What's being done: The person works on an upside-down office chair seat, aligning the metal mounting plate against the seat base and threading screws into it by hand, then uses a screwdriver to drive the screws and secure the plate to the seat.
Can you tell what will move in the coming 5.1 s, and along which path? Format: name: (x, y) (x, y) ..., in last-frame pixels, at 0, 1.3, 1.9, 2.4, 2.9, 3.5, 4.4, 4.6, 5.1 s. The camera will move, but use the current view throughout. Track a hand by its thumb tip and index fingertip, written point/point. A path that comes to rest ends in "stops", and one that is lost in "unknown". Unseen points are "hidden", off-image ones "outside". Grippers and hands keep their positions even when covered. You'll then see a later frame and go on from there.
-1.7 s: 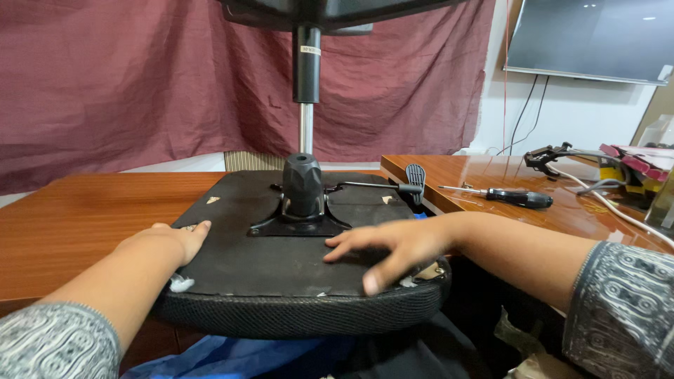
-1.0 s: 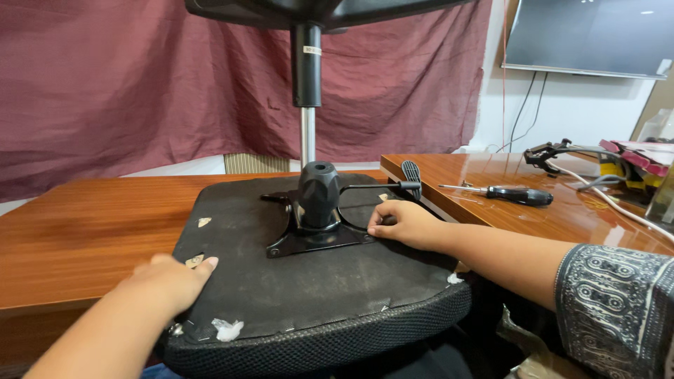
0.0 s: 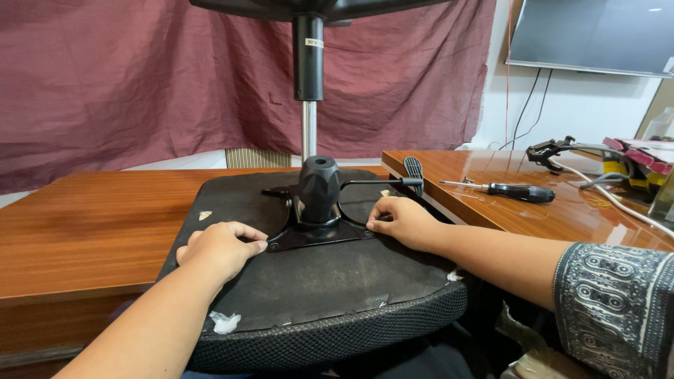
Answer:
black-handled screwdriver: (507, 191) (507, 191) (507, 191) (507, 191) (507, 191) (508, 183) (464, 149) (481, 146) (495, 137)
left hand: (266, 248)/(263, 247) (351, 272)/(324, 226) (354, 273)/(339, 255) (362, 238)/(354, 232) (368, 232)/(361, 232) (367, 236)/(360, 223) (376, 239)/(362, 231) (376, 238)/(364, 230) (372, 236)/(363, 221)
right hand: (369, 227)/(376, 225) (480, 182)/(469, 183) (419, 143)/(416, 138) (359, 225)/(354, 226) (444, 180)/(431, 170) (524, 194)/(511, 189) (413, 137)/(408, 115) (412, 139)/(420, 111) (422, 150)/(445, 115)

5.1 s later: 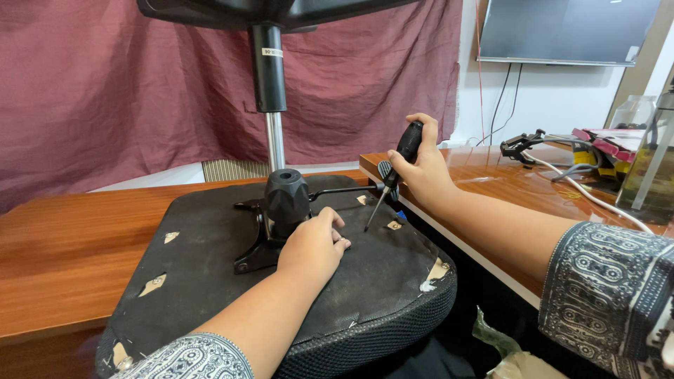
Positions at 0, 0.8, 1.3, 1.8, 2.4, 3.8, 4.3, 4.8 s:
black-handled screwdriver: (399, 162) (358, 171) (353, 178) (355, 178) (346, 191) (374, 172) (340, 208) (349, 210)
small metal screw: hidden hidden (341, 236) (341, 234) (341, 238) (345, 252) stops
left hand: (347, 245)/(338, 229) (346, 246)/(336, 227) (346, 245)/(336, 229) (343, 240)/(337, 232) (340, 245)/(338, 244) (330, 218)/(327, 209) (331, 223)/(335, 185) (341, 227)/(351, 197)
right hand: (392, 154)/(412, 118) (361, 157)/(375, 104) (358, 157)/(376, 103) (362, 153)/(379, 99) (356, 169)/(365, 114) (368, 156)/(380, 111) (344, 222)/(343, 181) (370, 230)/(362, 198)

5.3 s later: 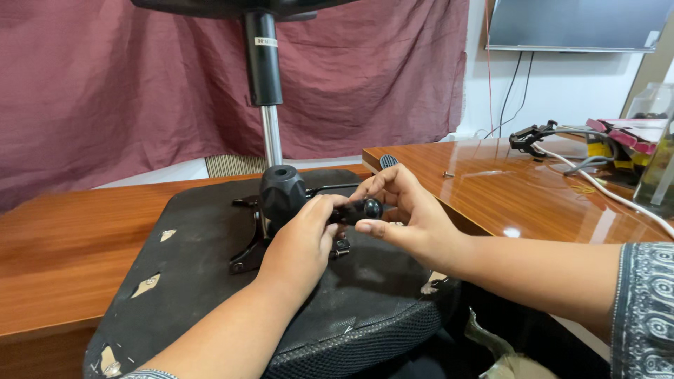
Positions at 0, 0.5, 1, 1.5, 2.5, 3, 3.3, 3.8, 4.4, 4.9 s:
black-handled screwdriver: (355, 211) (356, 212) (357, 230) (357, 229) (354, 229) (357, 230) (353, 232) (355, 232) (354, 232) (351, 238)
left hand: (336, 228)/(347, 203) (332, 230)/(343, 208) (341, 242)/(349, 222) (342, 239)/(355, 214) (340, 238)/(351, 213) (341, 240)/(355, 214) (338, 244)/(347, 218) (338, 240)/(348, 221) (339, 241)/(343, 221) (333, 243)/(337, 225)
right hand: (365, 227)/(373, 197) (367, 232)/(361, 203) (386, 253)/(377, 218) (373, 253)/(361, 219) (372, 251)/(365, 218) (372, 249)/(365, 220) (370, 256)/(371, 219) (369, 260)/(369, 219) (368, 258)/(375, 220) (369, 268)/(369, 227)

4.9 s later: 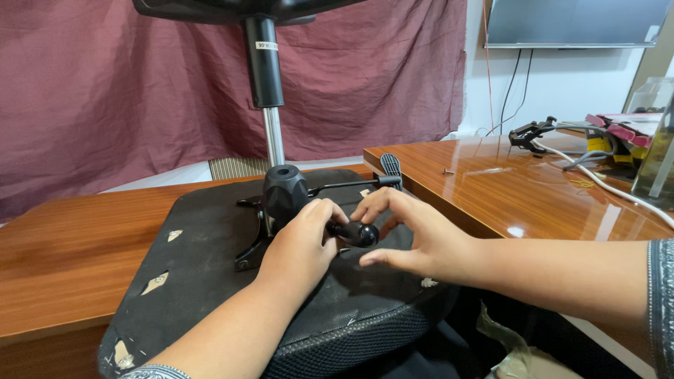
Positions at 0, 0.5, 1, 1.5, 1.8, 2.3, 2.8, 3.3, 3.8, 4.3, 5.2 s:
left hand: (334, 238)/(339, 220) (339, 239)/(344, 218) (343, 239)/(350, 213) (344, 235)/(349, 212) (346, 233)/(356, 200) (341, 240)/(347, 213) (337, 238)/(340, 219) (338, 236)/(346, 215) (339, 236)/(342, 216) (342, 232)/(352, 209) (345, 236)/(359, 206)
right hand: (370, 261)/(369, 221) (372, 255)/(364, 216) (372, 251)/(363, 215) (375, 250)/(361, 217) (372, 241)/(373, 208) (373, 246)/(370, 215) (374, 250)/(363, 217) (371, 251)/(363, 212) (371, 253)/(361, 215) (375, 249)/(357, 221) (373, 244)/(362, 214)

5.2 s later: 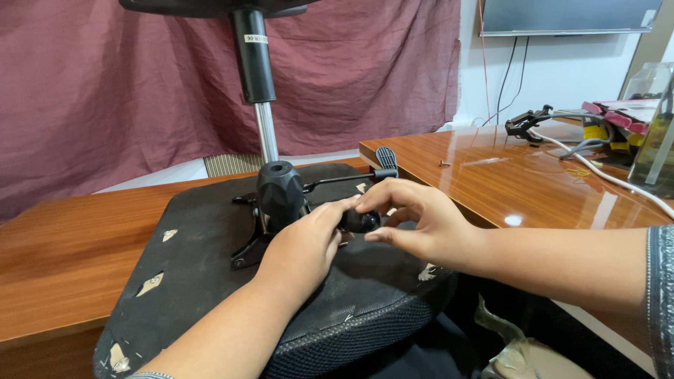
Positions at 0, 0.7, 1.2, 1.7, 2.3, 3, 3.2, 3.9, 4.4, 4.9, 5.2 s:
left hand: (342, 234)/(355, 202) (342, 241)/(354, 215) (339, 239)/(351, 213) (338, 241)/(342, 219) (338, 239)/(348, 212) (338, 239)/(345, 216) (340, 233)/(355, 206) (337, 236)/(345, 218) (338, 235)/(348, 211) (339, 233)/(349, 209) (339, 240)/(346, 214)
right hand: (370, 241)/(359, 211) (371, 215)/(358, 228) (365, 252)/(365, 226) (364, 259)/(356, 226) (368, 255)/(361, 221) (371, 259)/(366, 221) (371, 250)/(364, 217) (373, 256)/(365, 221) (373, 250)/(358, 212) (374, 248)/(359, 213) (369, 257)/(363, 217)

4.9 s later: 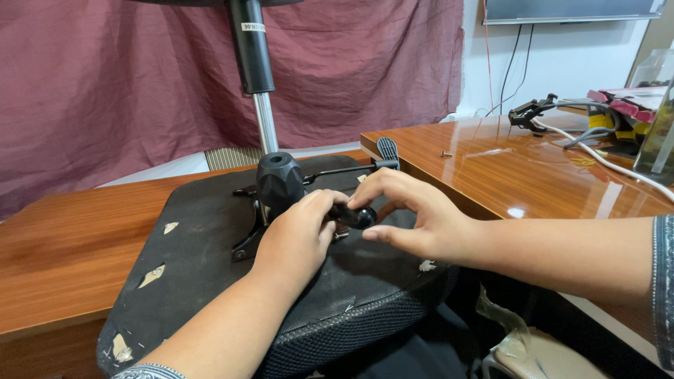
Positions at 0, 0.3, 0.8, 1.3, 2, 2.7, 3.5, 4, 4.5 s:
right hand: (371, 241)/(355, 206) (365, 250)/(360, 210) (367, 249)/(356, 210) (367, 248)/(356, 208) (373, 241)/(362, 211) (372, 246)/(362, 220) (376, 248)/(366, 229) (372, 251)/(369, 229) (373, 248)/(363, 232)

